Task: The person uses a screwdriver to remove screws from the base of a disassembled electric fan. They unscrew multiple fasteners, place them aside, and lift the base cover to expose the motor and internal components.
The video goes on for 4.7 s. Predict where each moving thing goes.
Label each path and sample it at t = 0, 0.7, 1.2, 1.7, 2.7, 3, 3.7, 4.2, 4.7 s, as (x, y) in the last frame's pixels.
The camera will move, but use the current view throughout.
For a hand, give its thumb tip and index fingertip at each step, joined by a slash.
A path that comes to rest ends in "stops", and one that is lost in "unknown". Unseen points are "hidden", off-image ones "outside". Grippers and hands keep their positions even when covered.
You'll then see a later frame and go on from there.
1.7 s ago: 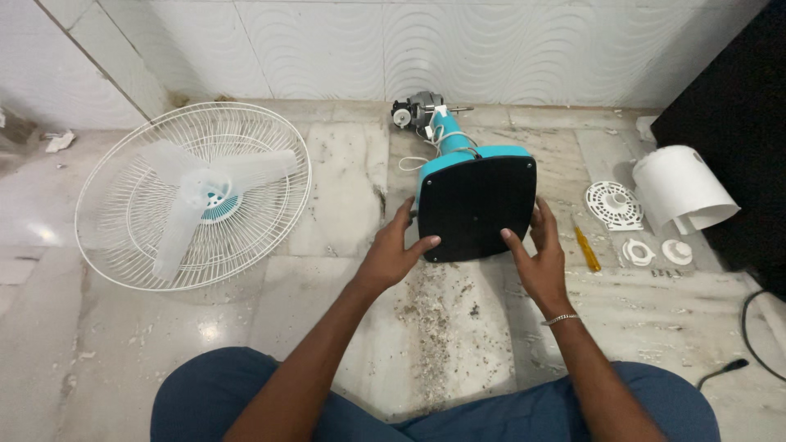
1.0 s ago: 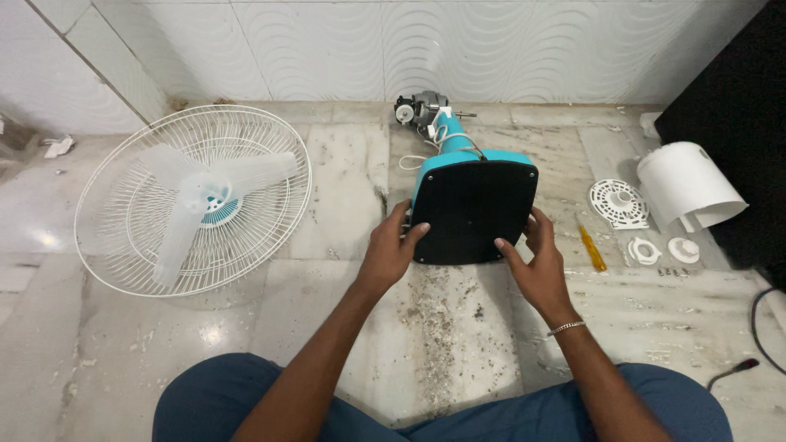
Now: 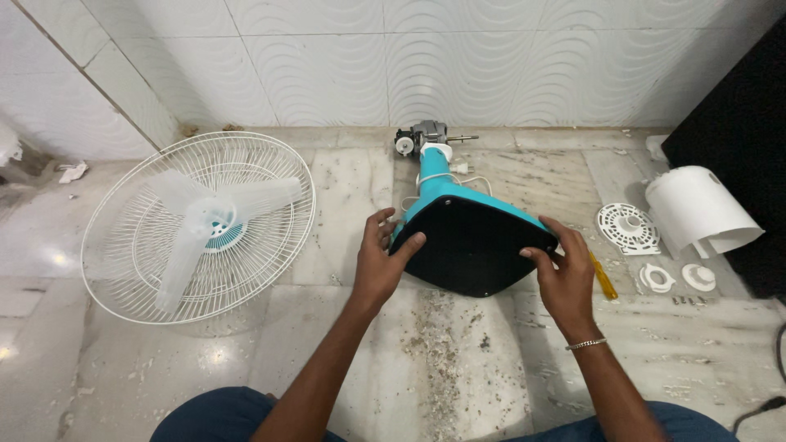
left hand: (424, 235)/(392, 209) (436, 262)/(407, 231) (432, 252)/(414, 222) (434, 245)/(419, 224) (446, 258)/(415, 223) (444, 269)/(398, 212) (417, 292)/(405, 264) (414, 293)/(404, 273) (396, 238)/(401, 227)
right hand: (523, 249)/(541, 218) (520, 253)/(544, 226) (524, 254)/(543, 232) (532, 245)/(541, 218) (484, 269)/(542, 229) (477, 280)/(559, 220) (520, 278)/(538, 239) (514, 260)/(542, 223) (545, 245)/(545, 220)

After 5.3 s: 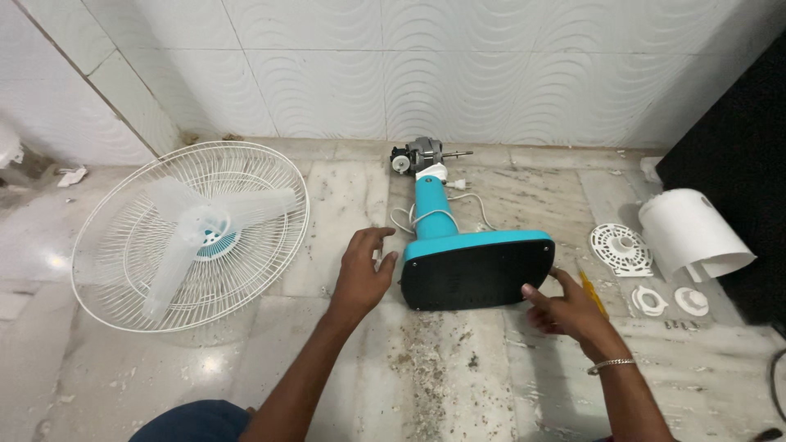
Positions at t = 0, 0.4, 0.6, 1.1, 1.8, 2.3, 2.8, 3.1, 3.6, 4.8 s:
turquoise fan body with black base, motor and attached white cord: (462, 243) (462, 241) (471, 237) (498, 236) (519, 233) (503, 247) (502, 247) (503, 245) (507, 240) (503, 247)
left hand: (394, 256)/(393, 230) (422, 254)/(420, 237) (438, 266)/(428, 245) (472, 315)/(458, 294) (432, 256)/(421, 240) (363, 224)/(353, 214) (373, 205)/(360, 198) (390, 201)/(372, 212) (370, 189)/(369, 196) (348, 285)/(361, 265)
right hand: (523, 290)/(545, 275) (522, 269)/(524, 250) (537, 256)/(547, 237) (533, 243)/(559, 195) (495, 249)/(562, 196) (532, 261)/(561, 199) (544, 241)/(575, 203) (541, 238)/(573, 198) (555, 228)/(600, 186) (546, 256)/(588, 229)

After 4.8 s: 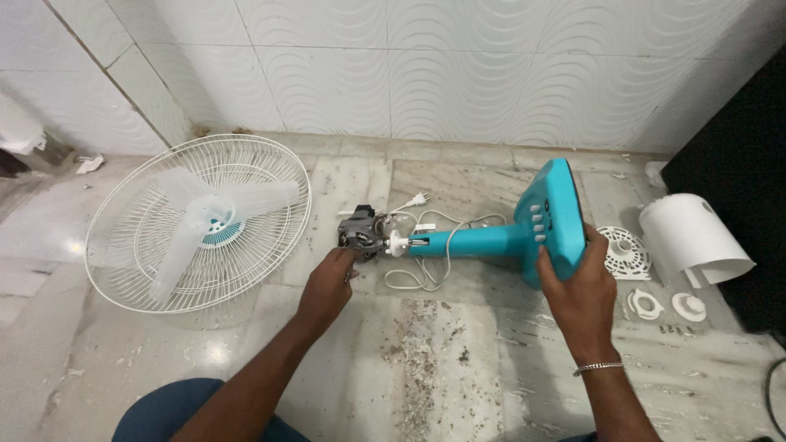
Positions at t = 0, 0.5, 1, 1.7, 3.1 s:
left hand: (345, 273)/(358, 254) (357, 294)/(365, 272) (412, 289)/(416, 280) (374, 212)/(386, 215) (422, 205)/(404, 194)

